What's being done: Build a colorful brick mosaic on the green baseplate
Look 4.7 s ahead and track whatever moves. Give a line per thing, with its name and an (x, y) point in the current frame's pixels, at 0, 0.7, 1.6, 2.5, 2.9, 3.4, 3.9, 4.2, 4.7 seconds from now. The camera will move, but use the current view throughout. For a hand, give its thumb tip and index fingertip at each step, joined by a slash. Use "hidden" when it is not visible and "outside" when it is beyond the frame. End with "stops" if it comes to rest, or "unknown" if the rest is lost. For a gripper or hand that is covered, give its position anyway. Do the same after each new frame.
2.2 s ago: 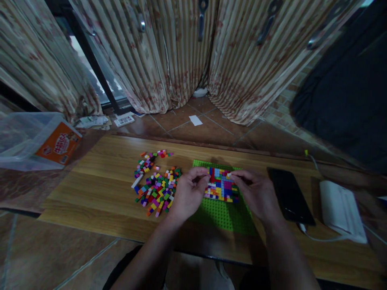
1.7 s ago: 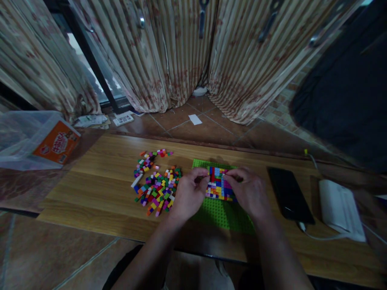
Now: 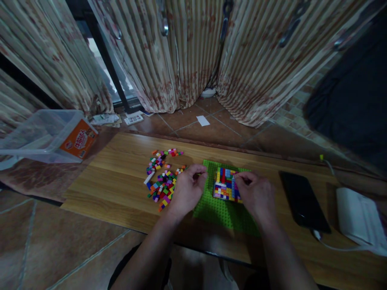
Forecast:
small light purple brick: hidden hidden (208, 183) (234, 174) (239, 178) (238, 179) hidden hidden hidden
left hand: (205, 175)/(209, 172) (167, 156)/(167, 155) (209, 183)/(209, 186) (216, 177)/(215, 180) (214, 175)/(212, 178) stops
right hand: (237, 175)/(234, 179) (187, 216)/(183, 211) (206, 186)/(207, 185) (235, 177)/(231, 175) (243, 178)/(237, 179) (241, 178)/(236, 179) (248, 174)/(245, 175) (241, 171)/(243, 170) (237, 172)/(238, 172)

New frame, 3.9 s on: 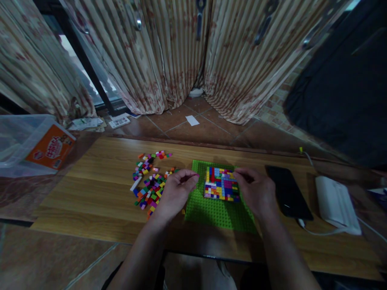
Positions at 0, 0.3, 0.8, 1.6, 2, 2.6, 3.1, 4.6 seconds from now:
small magenta brick: hidden (197, 175) (198, 175) (207, 182) (209, 185) (234, 175) (231, 176) hidden
left hand: (199, 178)/(199, 180) (200, 178)/(200, 180) (200, 178)/(201, 180) (211, 184)/(210, 183) (214, 187)/(213, 189) (209, 182)/(208, 183) (208, 181)/(206, 182) (211, 184)/(210, 180)
right hand: (236, 172)/(234, 173) (230, 169)/(232, 168) (226, 171)/(227, 170) (212, 185)/(203, 180) (213, 187)/(206, 186) (237, 174)/(233, 176) (233, 175)/(231, 176) (213, 186)/(208, 182)

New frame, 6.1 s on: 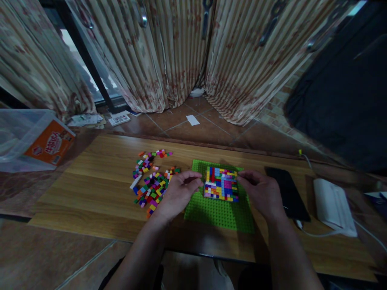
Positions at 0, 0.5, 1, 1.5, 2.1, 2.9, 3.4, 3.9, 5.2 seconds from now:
dark green brick: hidden hidden hidden hidden hidden hidden (219, 174) (250, 174) (232, 177)
left hand: (203, 181)/(204, 179) (202, 181)/(204, 178) (179, 170)/(181, 167) (174, 173)/(181, 169) (174, 173)/(179, 173) (176, 169)/(180, 168) (219, 179)/(220, 176) (224, 181)/(226, 176) (208, 181)/(208, 173)
right hand: (239, 177)/(238, 176) (234, 173)/(234, 176) (233, 174)/(233, 176) (237, 172)/(234, 176) (240, 173)/(238, 176) (248, 169)/(246, 171) (225, 179)/(223, 176) (251, 175)/(252, 174) (232, 177)/(235, 177)

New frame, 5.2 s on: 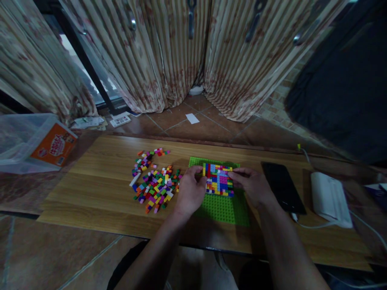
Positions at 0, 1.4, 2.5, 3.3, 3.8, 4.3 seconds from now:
small yellow brick: hidden hidden (205, 175) (221, 172) (212, 174) hidden
left hand: (204, 178)/(204, 170) (158, 178)/(161, 175) (206, 180)/(208, 176) (202, 180)/(203, 171) (203, 183)/(205, 173) (204, 185)/(206, 174)
right hand: (227, 173)/(231, 173) (239, 168)/(240, 172) (205, 179)/(202, 178) (224, 173)/(222, 173) (216, 172)/(214, 173) (215, 172)/(213, 176)

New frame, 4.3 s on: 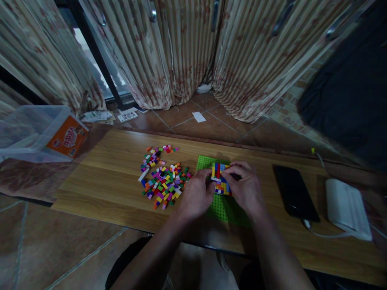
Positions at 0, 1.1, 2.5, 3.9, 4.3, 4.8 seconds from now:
left hand: (212, 184)/(214, 174) (186, 171)/(186, 171) (206, 177)/(210, 170) (207, 182)/(212, 174) (207, 183)/(212, 175) (192, 172)/(197, 167)
right hand: (225, 172)/(222, 176) (231, 171)/(229, 172) (224, 168)/(220, 168) (226, 177)/(217, 174) (224, 180)/(218, 174) (225, 186)/(218, 176)

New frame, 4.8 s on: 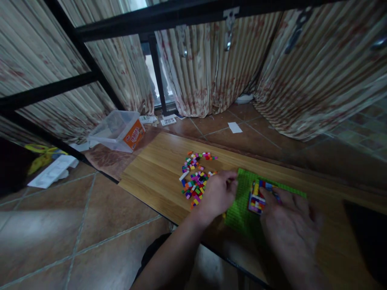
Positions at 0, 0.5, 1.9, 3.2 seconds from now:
long white brick: (184, 175) (185, 174) (298, 197) (275, 193)
left hand: (233, 182)/(239, 178) (185, 176)/(183, 180) (259, 195)/(265, 192) (252, 194)/(257, 192)
right hand: (271, 206)/(262, 192) (279, 197)/(274, 189) (308, 204)/(301, 199) (284, 197)/(281, 197)

